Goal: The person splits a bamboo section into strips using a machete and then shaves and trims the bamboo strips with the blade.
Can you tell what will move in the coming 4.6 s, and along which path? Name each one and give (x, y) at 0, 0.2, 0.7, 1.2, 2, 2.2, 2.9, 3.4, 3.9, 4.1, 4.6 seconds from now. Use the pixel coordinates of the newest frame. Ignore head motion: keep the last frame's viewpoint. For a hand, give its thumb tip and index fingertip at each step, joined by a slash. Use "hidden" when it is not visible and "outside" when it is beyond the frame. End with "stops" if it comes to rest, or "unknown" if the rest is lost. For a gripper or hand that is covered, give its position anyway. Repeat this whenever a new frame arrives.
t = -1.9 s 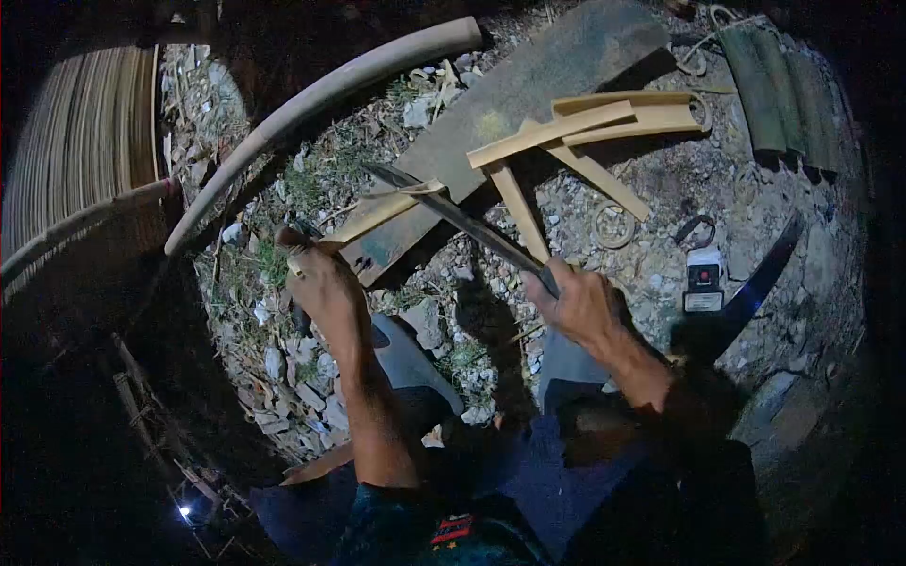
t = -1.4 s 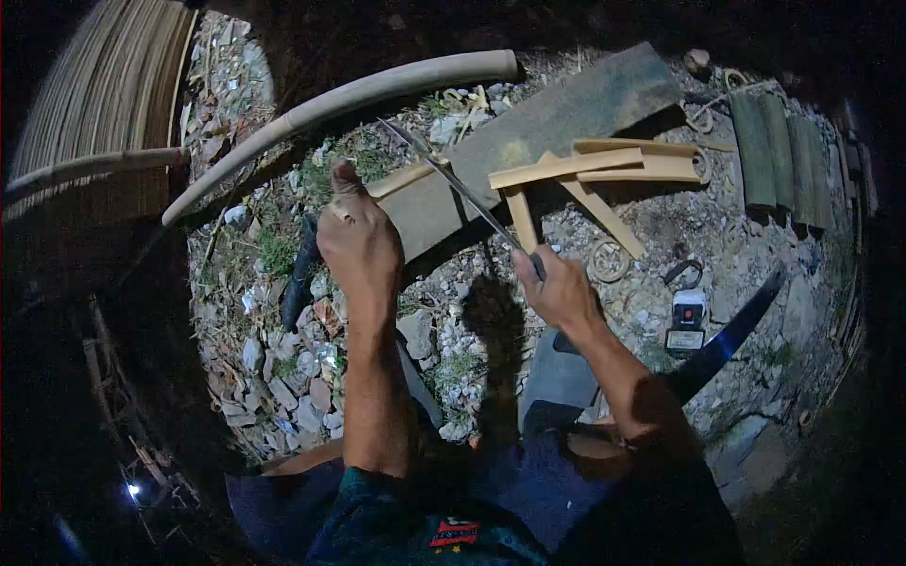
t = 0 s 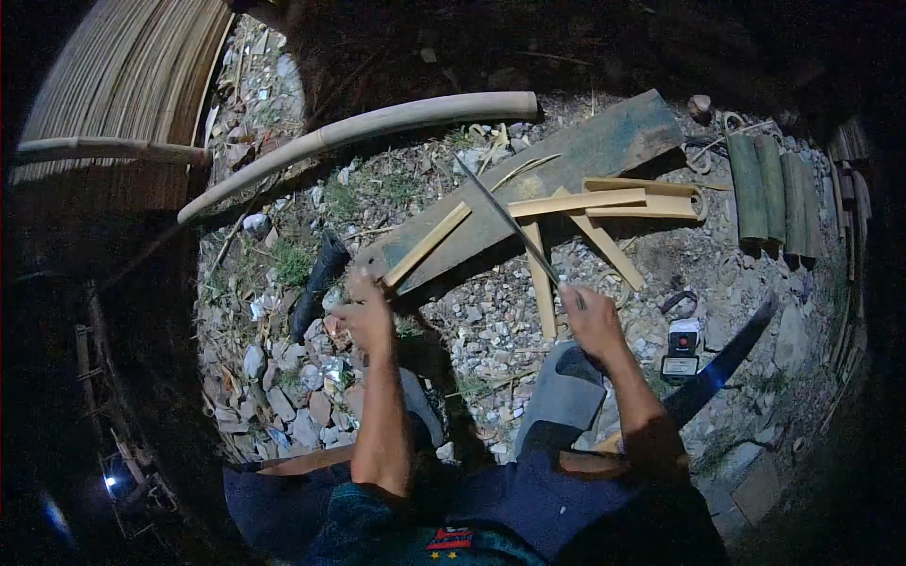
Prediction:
machete: (515, 226) (504, 220) (451, 177) (405, 237) (449, 211) (447, 219) (477, 234) (412, 255) (409, 271) (468, 238) (501, 244)
pale bamboo strip: (426, 245) (423, 245) (389, 204) (426, 231) (422, 231) (421, 229) (415, 228) (432, 237) (430, 239) (426, 234) (428, 225)
left hand: (369, 266)/(358, 275) (443, 234)/(419, 215) (367, 189)/(355, 180) (379, 230)/(386, 257) (376, 226)/(396, 267) (363, 227)/(384, 266) (353, 227)/(376, 260) (387, 274)/(384, 236) (379, 268)/(380, 266) (390, 258)/(386, 265) (384, 220)/(387, 211)
right hand: (564, 287)/(570, 297) (555, 285)/(563, 291) (508, 258)/(528, 277) (474, 301)/(498, 303) (491, 275)/(512, 285) (486, 289)/(508, 294) (519, 286)/(541, 291) (496, 326)/(520, 332) (496, 327)/(525, 328) (519, 303)/(540, 312) (534, 303)/(550, 312)

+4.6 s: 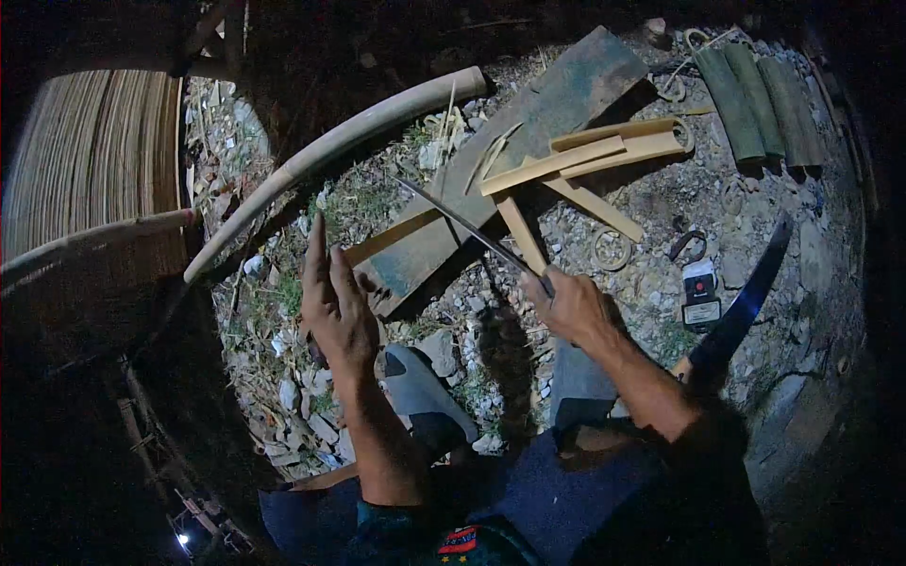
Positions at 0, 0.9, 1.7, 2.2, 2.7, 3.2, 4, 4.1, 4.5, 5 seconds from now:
machete: (476, 232) (366, 268) (383, 264) (409, 215) (435, 219) (463, 222) (687, 194) (678, 195) (532, 233) (376, 258)
pale bamboo strip: (391, 236) (384, 237) (373, 244) (388, 240) (396, 232) (273, 135) hidden hidden hidden hidden
pale bamboo strip: (552, 164) (552, 164) (552, 164) (552, 164) (552, 164) (552, 164) (560, 165) (547, 178) (341, 272) (388, 263)
left hand: (335, 249)/(340, 237) (319, 267)/(335, 264) (315, 271)/(328, 267) (355, 263)/(363, 257) (343, 256)/(355, 253) (204, 210)/(229, 199) (500, 198)/(485, 189) (482, 200)/(471, 193) (304, 260)/(306, 255) (332, 271)/(314, 260)
right hand: (523, 285)/(544, 289) (453, 324)/(481, 317) (472, 313)/(500, 308) (465, 267)/(495, 272) (497, 264)/(520, 268) (517, 273)/(538, 280) (678, 303)/(667, 313) (672, 304)/(661, 314) (561, 294)/(571, 298) (460, 321)/(483, 321)

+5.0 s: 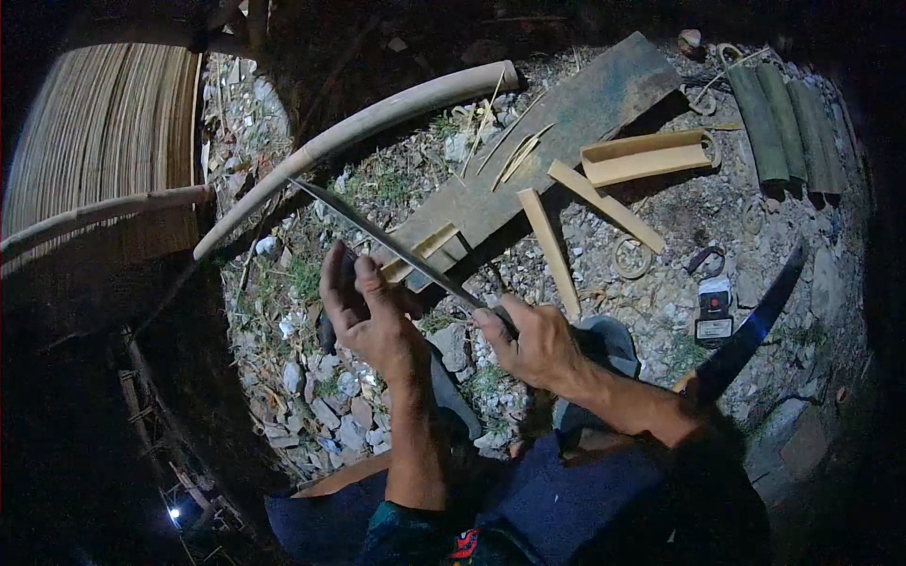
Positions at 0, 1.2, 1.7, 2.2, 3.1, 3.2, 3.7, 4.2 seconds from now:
machete: (399, 250) (398, 282) (459, 233) (441, 247) (473, 245) (448, 256) (453, 257) (493, 257)
left hand: (355, 262)/(336, 249) (341, 305)/(317, 281) (321, 283)/(317, 267) (339, 289)/(336, 278) (370, 300)/(364, 301) (372, 295)/(366, 297) (361, 293)/(359, 296) (342, 284)/(341, 284)
right hand: (481, 321)/(504, 321) (471, 316)/(500, 314) (505, 279)/(529, 288) (503, 296)/(531, 304) (519, 295)/(547, 301) (519, 307)/(547, 308) (519, 307)/(543, 308) (555, 296)/(580, 298)

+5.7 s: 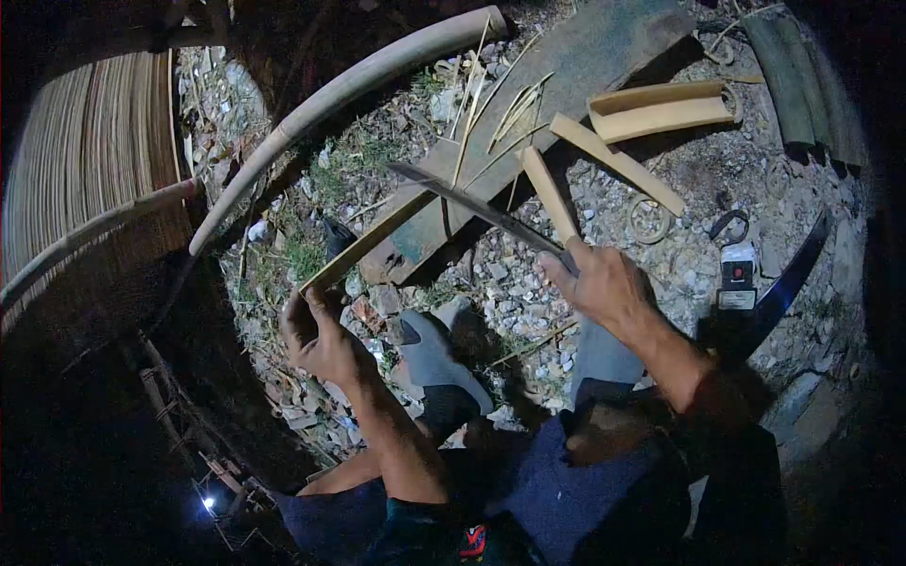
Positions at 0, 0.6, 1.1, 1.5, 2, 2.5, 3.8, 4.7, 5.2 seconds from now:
machete: (484, 211) (517, 213) (464, 182) (413, 262) (478, 218) (493, 214) (496, 226) (483, 217) (441, 265)
pale bamboo strip: (368, 241) (411, 213) (327, 218) (373, 232) (372, 234) (382, 238) (399, 241) stops
left hand: (309, 292)/(306, 287) (416, 226)/(392, 207) (274, 239)/(236, 235) (334, 276)/(310, 273) (325, 281)/(305, 276) (317, 285)/(308, 270) (340, 291)/(328, 282) (327, 291)/(329, 288) (326, 297)/(331, 300)
right hand: (544, 265)/(573, 262) (589, 284)/(607, 286) (559, 274)/(579, 277) (510, 311)/(543, 305) (542, 269)/(570, 266) (556, 263)/(582, 265) (561, 278)/(590, 281) (542, 272)/(574, 273) (520, 309)/(550, 292)

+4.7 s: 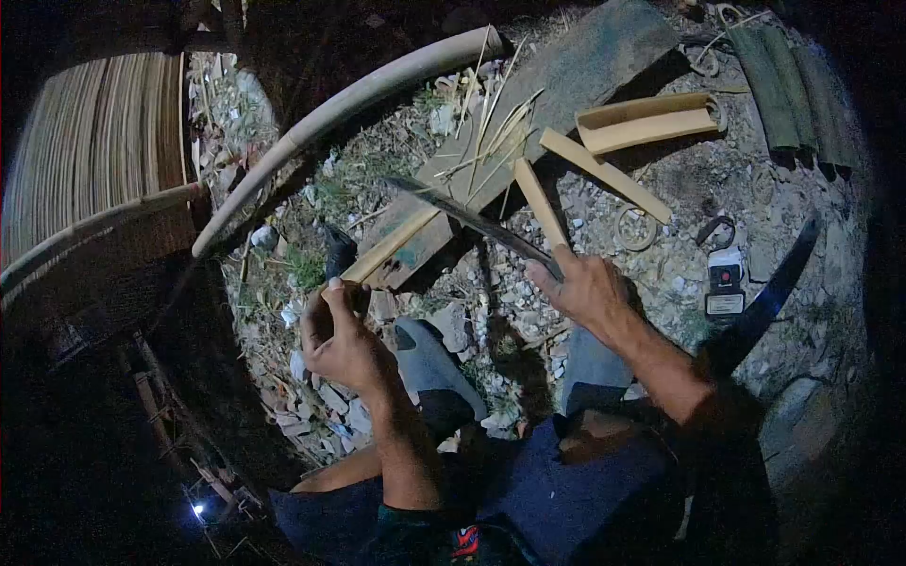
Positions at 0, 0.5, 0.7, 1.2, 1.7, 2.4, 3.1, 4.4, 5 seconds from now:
machete: (476, 222) (435, 266) (438, 265) (486, 220) (496, 229) (661, 277) (552, 249) (414, 237) (460, 217)
pale bamboo strip: (392, 245) (396, 244) (395, 244) (389, 248) (243, 99) hidden hidden hidden hidden
pale bamboo strip: (607, 174) (607, 174) (607, 174) (607, 174) (607, 174) (615, 177) (373, 232) (389, 242) (384, 242)
left hand: (328, 284)/(329, 281) (326, 291)/(331, 296) (326, 294)/(331, 295) (323, 296)/(327, 299) (204, 172)/(218, 157) (537, 140)/(543, 123) (299, 265)/(280, 243) (318, 288)/(320, 271) (307, 282)/(329, 283)
right hand: (530, 274)/(561, 275) (508, 308)/(538, 293) (510, 309)/(543, 292) (550, 267)/(580, 262) (562, 283)/(584, 281) (667, 366)/(670, 350) (579, 281)/(588, 291) (496, 290)/(524, 288) (520, 256)/(551, 263)

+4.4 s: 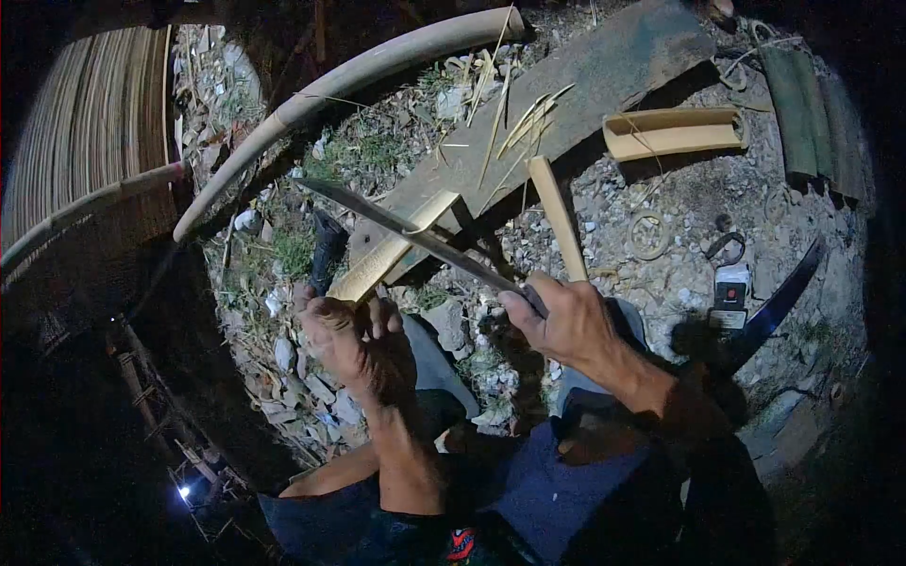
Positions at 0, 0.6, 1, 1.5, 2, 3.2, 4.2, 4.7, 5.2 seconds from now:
machete: (419, 239) (471, 217) (440, 242) (409, 276) (446, 253) (495, 221) (489, 236) (447, 286) (486, 243)
pale bamboo strip: (394, 248) (389, 250) (407, 251) (402, 248) (389, 244) (404, 261) (416, 258) (418, 252) (407, 260)
left hand: (313, 304)/(314, 279) (300, 298)/(325, 296) (351, 313)/(338, 281) (330, 317)/(312, 292) (298, 293)/(286, 276) (336, 313)/(344, 307) (356, 315)/(347, 302) (355, 319)/(350, 298) (347, 314)/(341, 299)
right hand: (510, 303)/(538, 300) (535, 265)/(566, 273) (515, 310)/(551, 308) (515, 323)/(548, 313) (540, 299)/(569, 292) (574, 287)/(597, 287) (566, 293)/(593, 292) (560, 325)/(589, 320) (574, 293)/(600, 290)

